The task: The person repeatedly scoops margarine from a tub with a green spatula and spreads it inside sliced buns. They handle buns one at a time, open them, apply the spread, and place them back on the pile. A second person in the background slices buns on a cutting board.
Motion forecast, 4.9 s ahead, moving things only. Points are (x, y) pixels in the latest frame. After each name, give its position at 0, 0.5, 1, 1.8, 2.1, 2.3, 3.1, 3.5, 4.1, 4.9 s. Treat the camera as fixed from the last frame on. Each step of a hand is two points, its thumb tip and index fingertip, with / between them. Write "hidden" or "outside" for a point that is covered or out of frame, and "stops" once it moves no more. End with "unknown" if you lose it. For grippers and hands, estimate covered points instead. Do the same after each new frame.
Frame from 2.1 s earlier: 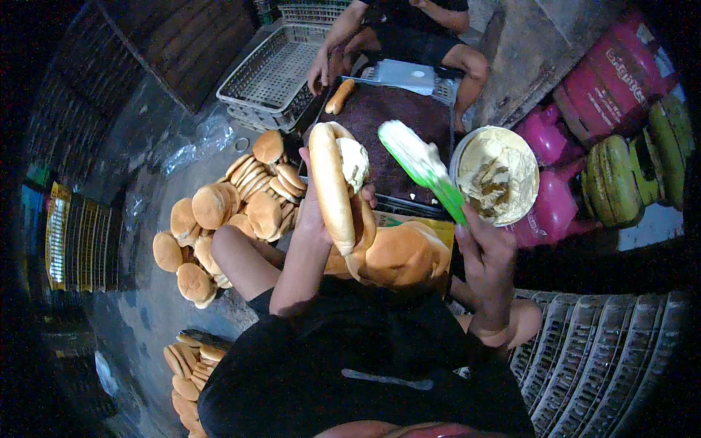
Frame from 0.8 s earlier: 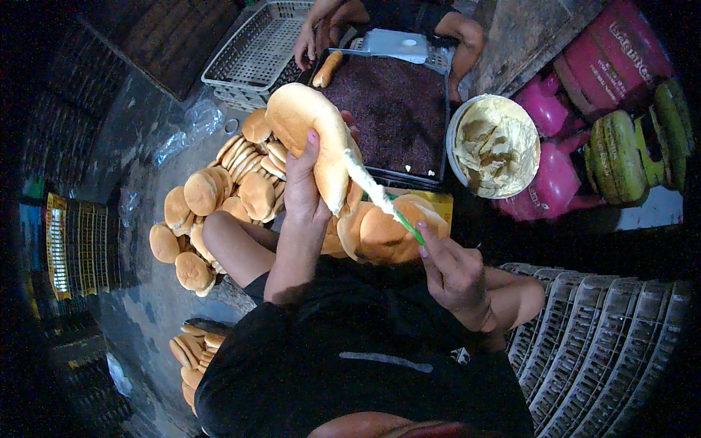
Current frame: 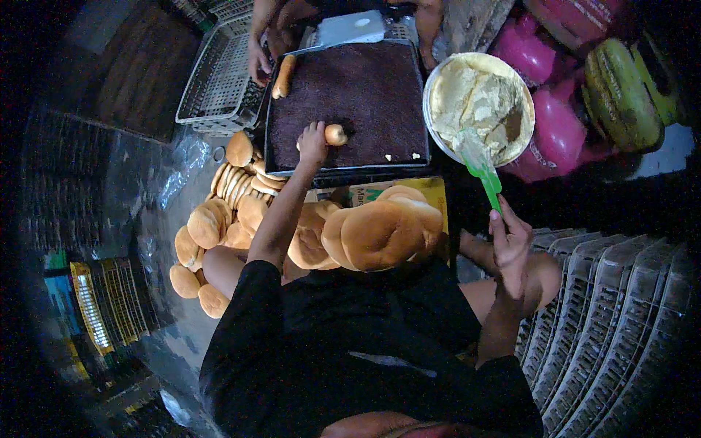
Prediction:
green spatula: (484, 173) (494, 181) (487, 177) (488, 163) (488, 163) (488, 163) (488, 163) (488, 163) (490, 157) (494, 123)
folded golden bun: (326, 136) (329, 135) (335, 91) (290, 74) stops
folded golden bun: (381, 234) (381, 234) (381, 234) (390, 218) (342, 243) (353, 216) (329, 244) (345, 244) (321, 244) (309, 237)
left hand: (324, 137)/(324, 126) (338, 134)/(343, 122) (330, 92)/(320, 61) (402, 229)/(383, 176) (327, 213)/(360, 203) (289, 222)/(319, 195) (303, 244)/(305, 190) (309, 245)/(356, 216) (289, 240)/(324, 209) (266, 238)/(299, 203)
right hand: (494, 212)/(499, 193) (501, 222)/(505, 207) (497, 216)/(499, 199) (431, 213)/(450, 164) (373, 224)/(372, 181) (386, 201)/(392, 172) (321, 276)/(339, 215) (328, 268)/(339, 220) (491, 170)/(496, 167) (488, 143)/(491, 131)

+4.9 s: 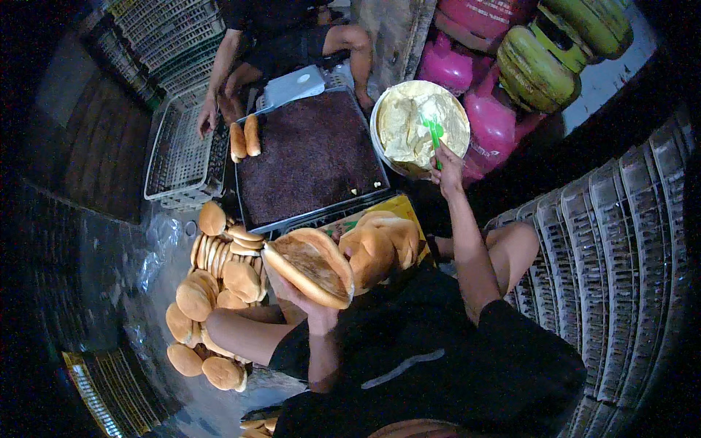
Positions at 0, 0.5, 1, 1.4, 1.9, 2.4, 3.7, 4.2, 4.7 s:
green spatula: (435, 134) (299, 223) (309, 266) (307, 183) (322, 228) (326, 214) (423, 162) (429, 165) (420, 164)
folded golden bun: (310, 267) (232, 256) (194, 269) (217, 267) (227, 250) (236, 235) (288, 179) (298, 171) (295, 138)
left hand: (272, 276)/(293, 239) (223, 246)/(252, 191) (188, 249)/(217, 190) (199, 241)/(242, 184) (207, 216)/(244, 181) (235, 215)/(256, 188) (287, 192)/(282, 180) (297, 184)/(292, 176) (270, 139)/(267, 128)
right hand: (435, 151)/(434, 141) (336, 257)/(326, 232) (352, 286)/(336, 267) (381, 212)/(353, 185) (398, 242)/(367, 226) (380, 239)/(359, 220) (445, 192)/(441, 175) (454, 194)/(449, 179) (447, 191)/(443, 175)

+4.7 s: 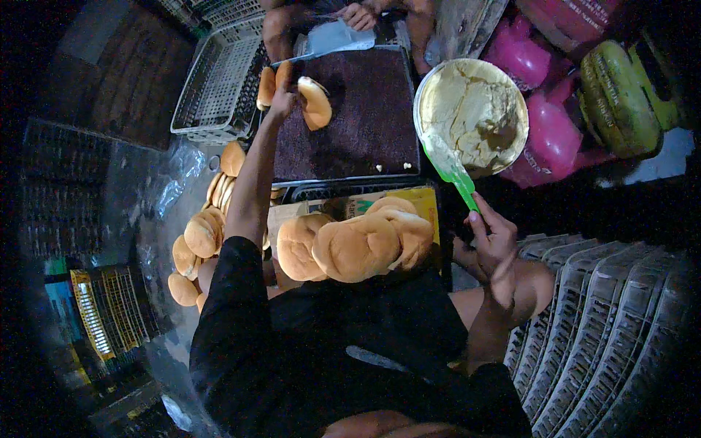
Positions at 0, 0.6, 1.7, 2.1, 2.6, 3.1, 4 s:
green spatula: (452, 172) (484, 162) (474, 182) (474, 182) (482, 164) (478, 172) (291, 218)
folded golden bun: (314, 103) (197, 139) stops
folded golden bun: (356, 247) (363, 246) (326, 284) (330, 261) (311, 271) (306, 263) (255, 208)
left hand: (298, 92)/(298, 80) (395, 242)/(395, 213) (298, 282)/(311, 222) (291, 246)/(320, 216) (286, 266)/(313, 241) (275, 262)/(302, 225) (217, 193)/(246, 153)
right hand: (474, 213)/(477, 191) (486, 182)/(490, 166) (325, 296)/(339, 248) (329, 280)/(346, 237) (486, 183)/(492, 181) (483, 195)/(483, 193) (346, 267)/(345, 248)

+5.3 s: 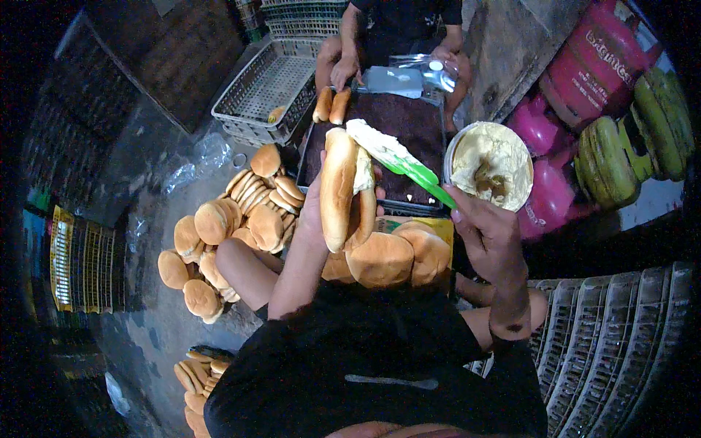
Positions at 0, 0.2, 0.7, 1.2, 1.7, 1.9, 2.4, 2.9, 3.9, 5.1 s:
green spatula: (407, 164) (411, 178) (402, 208) (398, 207) (386, 236) (409, 223) (456, 203) (503, 220) (486, 226) (491, 206)
folded golden bun: (346, 188) (349, 187) (347, 176) (343, 175) (326, 167) (319, 169) (328, 169) (351, 163) (383, 127) (372, 75)
folded golden bun: (379, 260) (379, 260) (379, 260) (379, 260) (379, 260) (379, 260) (379, 260) (379, 260) (379, 260) (395, 244)
left hand: (320, 154)/(360, 144) (333, 157)/(363, 152) (333, 150)/(360, 143) (327, 155)/(356, 140) (319, 154)/(338, 140) (303, 163)/(328, 150) (330, 165)/(327, 154) (358, 165)/(356, 158) (374, 133)/(370, 106) (394, 260)/(359, 194)
right hand: (455, 214)/(447, 181) (464, 229)/(456, 201) (457, 252)/(446, 226) (446, 258)/(436, 230) (435, 279)/(417, 255) (443, 271)/(437, 248) (469, 249)/(472, 229) (500, 262)/(504, 250) (489, 260)/(492, 248) (453, 232)/(434, 199)

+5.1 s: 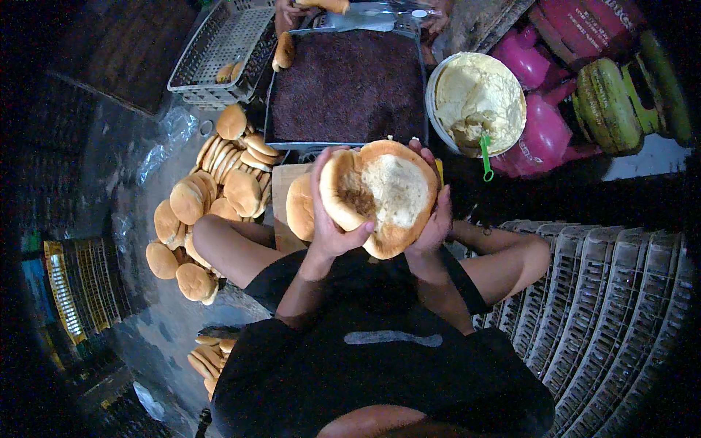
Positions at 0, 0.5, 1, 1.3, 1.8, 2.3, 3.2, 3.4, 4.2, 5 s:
green spatula: (484, 146) (484, 146) (484, 146) (485, 143) (470, 160) (459, 145) (332, 150) (328, 155) (415, 135) (380, 150)
folded golden bun: (379, 197) (370, 217) (352, 219) (337, 215) (330, 220) (322, 221) (300, 147) (308, 144) (290, 139) (309, 141)
left hand: (378, 225)/(327, 150) (349, 220)/(363, 160) (330, 203)/(363, 183) (332, 215)/(361, 194) (310, 211)/(348, 183) (286, 215)/(339, 182) (244, 129)/(302, 97) (266, 118)/(315, 89) (241, 115)/(287, 84) (271, 106)/(312, 101)
right hand: (446, 184)/(420, 145) (372, 215)/(384, 174) (388, 208)/(399, 174) (480, 156)/(491, 155) (473, 182)/(476, 172) (456, 160)/(456, 154) (368, 201)/(365, 172) (358, 211)/(355, 181) (443, 210)/(444, 177) (448, 207)/(433, 179)

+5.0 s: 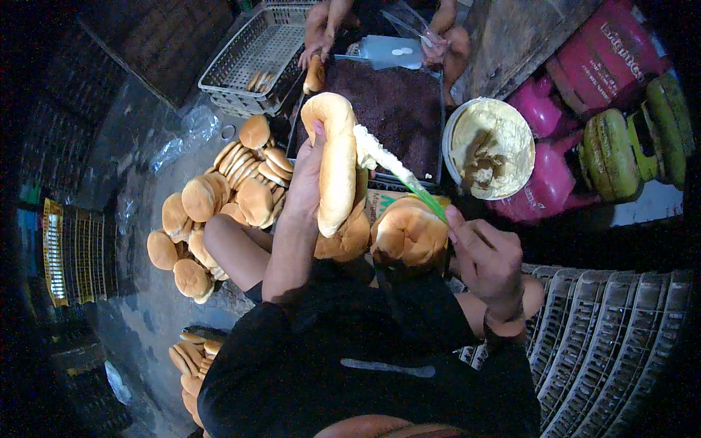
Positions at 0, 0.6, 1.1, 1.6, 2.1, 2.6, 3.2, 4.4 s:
green spatula: (405, 177) (398, 189) (404, 197) (393, 223) (414, 199) (421, 201) (513, 195) (506, 199)
folded golden bun: (335, 162) (338, 156) (334, 149) (317, 148) (325, 163) (326, 187) (348, 138) (382, 89)
left hand: (313, 123)/(348, 125) (290, 141)/(349, 119) (314, 168)/(349, 123) (311, 160)/(332, 127) (323, 179)/(329, 143) (345, 186)/(338, 160) (339, 139)/(340, 128) (375, 130)/(361, 99)
right hand: (456, 235)/(447, 207) (435, 248)/(433, 221) (428, 259)/(427, 233) (438, 268)/(428, 247) (439, 254)/(439, 232) (450, 247)/(447, 223) (513, 230)/(517, 217) (507, 234)/(512, 220)

